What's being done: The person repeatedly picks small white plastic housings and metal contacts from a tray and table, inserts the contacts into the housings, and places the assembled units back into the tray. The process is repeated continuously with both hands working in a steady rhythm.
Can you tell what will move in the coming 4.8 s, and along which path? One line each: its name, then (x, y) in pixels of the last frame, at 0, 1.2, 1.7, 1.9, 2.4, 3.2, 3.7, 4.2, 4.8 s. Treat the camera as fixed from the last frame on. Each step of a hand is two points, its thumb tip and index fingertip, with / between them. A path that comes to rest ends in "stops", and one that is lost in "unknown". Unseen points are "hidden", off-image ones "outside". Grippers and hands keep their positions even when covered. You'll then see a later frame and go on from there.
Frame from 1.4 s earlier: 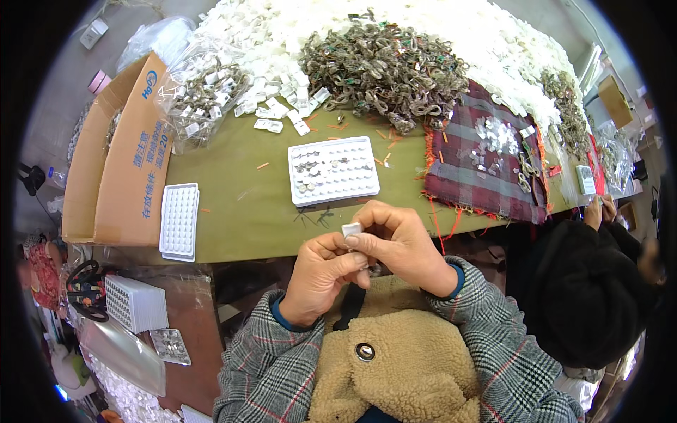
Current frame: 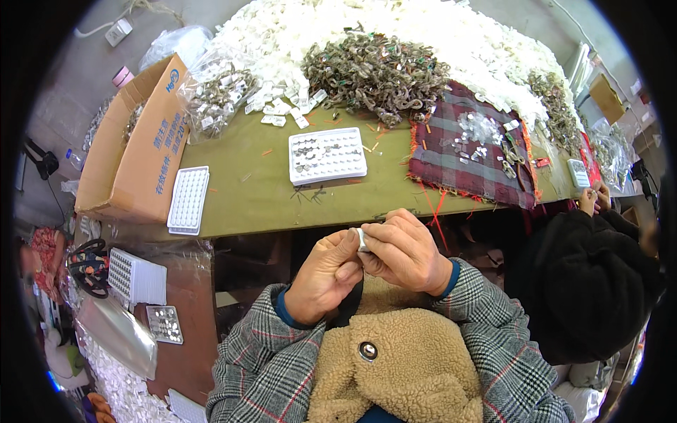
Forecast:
white plastic housing: (361, 240) (390, 214) (385, 222) (384, 221) (377, 220) (350, 228) (358, 225) (357, 213) (299, 192)
left hand: (346, 229)/(362, 240) (383, 207)/(392, 208) (378, 214)/(388, 214) (376, 214)/(387, 213) (369, 213)/(380, 213) (337, 224)/(353, 217) (346, 221)/(361, 215) (345, 210)/(359, 205) (288, 189)/(302, 186)
right hand: (364, 249)/(371, 239) (443, 152)/(444, 145) (446, 165)/(445, 158) (447, 159)/(448, 154) (442, 157)/(444, 150) (364, 219)/(362, 215) (372, 217)/(369, 211) (370, 208)/(369, 201) (311, 187)/(306, 183)

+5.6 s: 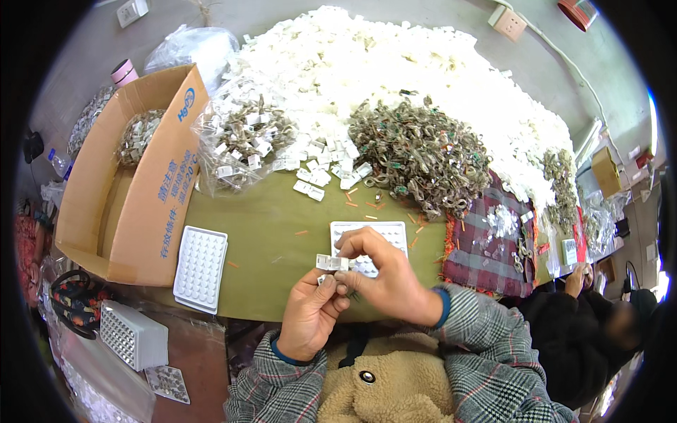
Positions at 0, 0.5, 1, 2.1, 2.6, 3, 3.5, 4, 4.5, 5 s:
white plastic housing: (322, 280) (315, 288) (308, 296) hidden (355, 336) (365, 326) stops
white plastic housing: (332, 263) (312, 277) (322, 278) (406, 330) (381, 328) (386, 317) (382, 315) (375, 317) (383, 327) (385, 312)
left hand: (324, 274)/(337, 265) (308, 275)/(323, 275) (322, 286)/(329, 276) (401, 343)/(400, 330) (377, 338)/(379, 328) (384, 325)/(384, 318) (377, 321)/(380, 315) (383, 324)/(378, 313) (396, 335)/(389, 322) (383, 323)/(388, 314)
right hand: (340, 276)/(344, 257) (384, 201)/(383, 203) (371, 183)/(372, 179) (407, 326)/(396, 328) (399, 327)/(397, 328) (407, 324)/(403, 320) (398, 330)/(397, 321) (401, 332)/(405, 321) (400, 330)/(403, 326) (400, 332)/(402, 326)

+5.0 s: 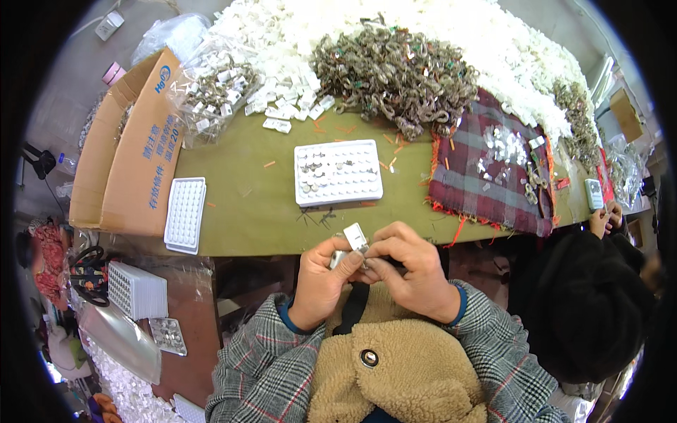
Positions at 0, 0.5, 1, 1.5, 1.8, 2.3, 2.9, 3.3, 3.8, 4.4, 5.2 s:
white plastic housing: (336, 259) (305, 240) (301, 234) (298, 228) (310, 241) (307, 245) (293, 235) (304, 242) (311, 248) (320, 256) hidden
white plastic housing: (358, 240) (322, 225) (320, 220) (313, 213) (323, 218) (318, 220) (310, 222) (321, 215) (323, 228) (339, 239) (381, 245)
coiled wire light string with circuit board: hidden (346, 264) (337, 247) (337, 243) (342, 249) (337, 252) (331, 255) (334, 240) (342, 257) (351, 278) (393, 250)
left hand: (356, 254)/(365, 245) (325, 234)/(330, 223) (319, 232)/(325, 221) (309, 222)/(318, 210) (322, 238)/(329, 227) (320, 238)/(328, 232) (310, 229)/(316, 223) (316, 231)/(329, 221) (314, 243)/(325, 238) (335, 251)/(342, 248) (374, 237)/(379, 233)
right hand: (375, 263)/(374, 255) (370, 168)/(365, 158) (353, 172)/(350, 162) (346, 175)/(337, 167) (340, 239)/(328, 224) (332, 251)/(314, 232) (353, 182)/(343, 169) (334, 230)/(332, 219) (333, 261)/(331, 245) (337, 241)/(340, 234) (415, 249)/(422, 236)

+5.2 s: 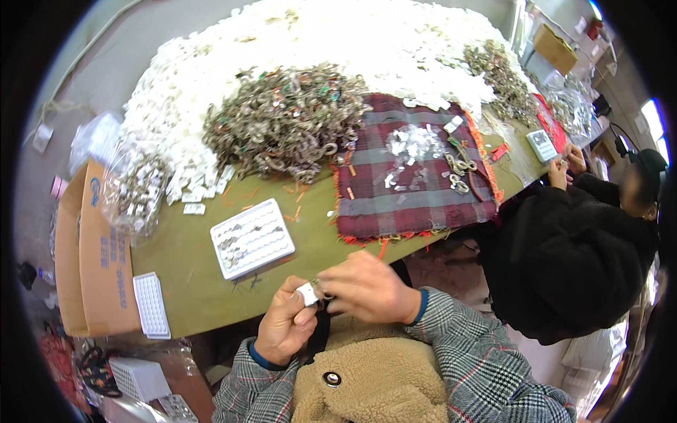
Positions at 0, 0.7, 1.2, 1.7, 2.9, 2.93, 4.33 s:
white plastic housing: hidden hidden (265, 314) (242, 311) hidden hidden hidden
white plastic housing: (308, 294) (314, 278) (284, 310) (259, 301) (204, 292) (204, 293) (254, 335)
white plastic housing: (224, 179) (224, 179) (224, 179) (224, 179) (227, 268) (226, 270) (280, 311)
coiled wire light string with circuit board: (320, 295) (327, 277) hidden hidden hidden hidden hidden
left hand: (298, 289)/(302, 283) (297, 277)/(313, 266) (272, 304)/(283, 296) (250, 300)/(257, 290) (211, 278)/(219, 273) (211, 278)/(217, 273) (277, 319)/(266, 305)
right hand: (336, 291)/(335, 279) (369, 207)/(365, 198) (298, 315)/(266, 301) (271, 295)/(267, 291) (229, 219)/(221, 219) (234, 205)/(230, 204) (295, 298)/(291, 294)

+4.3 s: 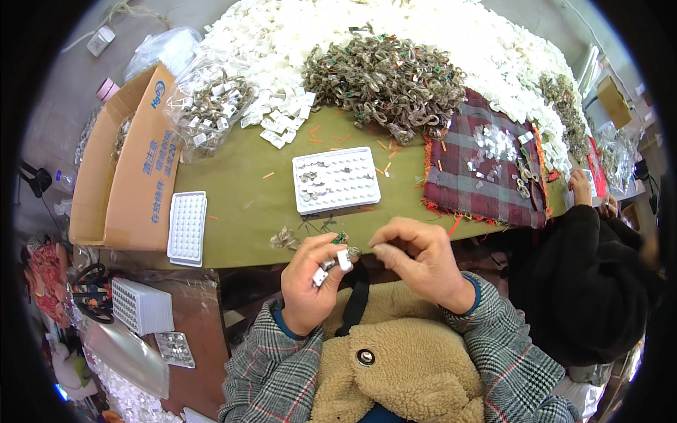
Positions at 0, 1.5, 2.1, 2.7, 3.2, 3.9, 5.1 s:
white plastic housing: (319, 277) (331, 259) (325, 260) (324, 265) (328, 262) (302, 255) (286, 244)
white plastic housing: (344, 260) (354, 244) (339, 249) (339, 254) (344, 253) (332, 241) (316, 225)
coiled wire light string with circuit board: (347, 246) (367, 252) hidden hidden hidden hidden (325, 226)
left hand: (349, 265)/(343, 246) (354, 254)/(361, 242) (356, 253)/(351, 240) (356, 258)/(348, 249) (344, 258)/(356, 244) (324, 248)/(325, 242) (298, 233)/(306, 224)
right hand: (377, 245)/(373, 242) (375, 251)/(372, 249) (373, 257)/(364, 232) (374, 262)/(377, 256) (370, 266)/(375, 266) (359, 216)/(355, 207) (332, 213)/(324, 205)

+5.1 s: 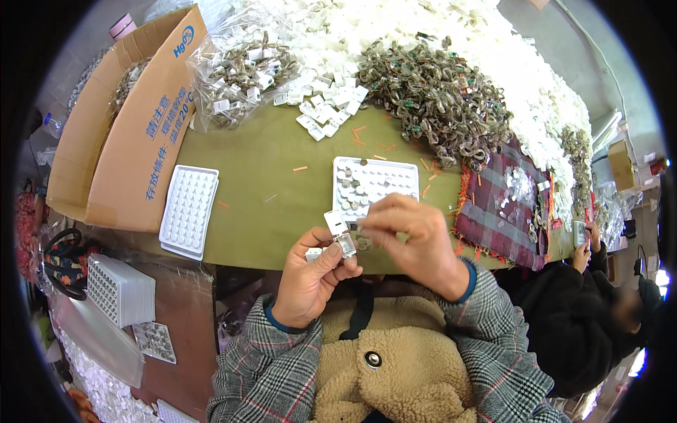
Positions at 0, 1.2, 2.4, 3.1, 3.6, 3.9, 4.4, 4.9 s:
white plastic housing: (313, 254) (309, 254) (323, 281) (337, 292) (380, 290) (380, 292) (383, 298) (359, 289)
white plastic housing: (341, 233) (336, 242) (352, 259) (353, 289) (387, 289) (387, 289) (396, 297) (388, 280)
coiled wire light string with circuit board: (362, 242) (356, 247) (363, 284) (368, 293) (394, 296) (393, 297) (403, 309) hidden
left hand: (331, 244)/(339, 235) (336, 245)/(338, 246) (341, 271)/(352, 264) (352, 298)/(353, 284) (393, 297)/(382, 280) (394, 298)/(381, 281) (399, 307)/(391, 296) (377, 286)/(387, 280)
right hand: (372, 229)/(367, 220) (384, 203)/(382, 191) (360, 286)/(358, 269) (473, 390)/(471, 403) outside outside (450, 417)/(456, 414) (405, 276)/(401, 277)

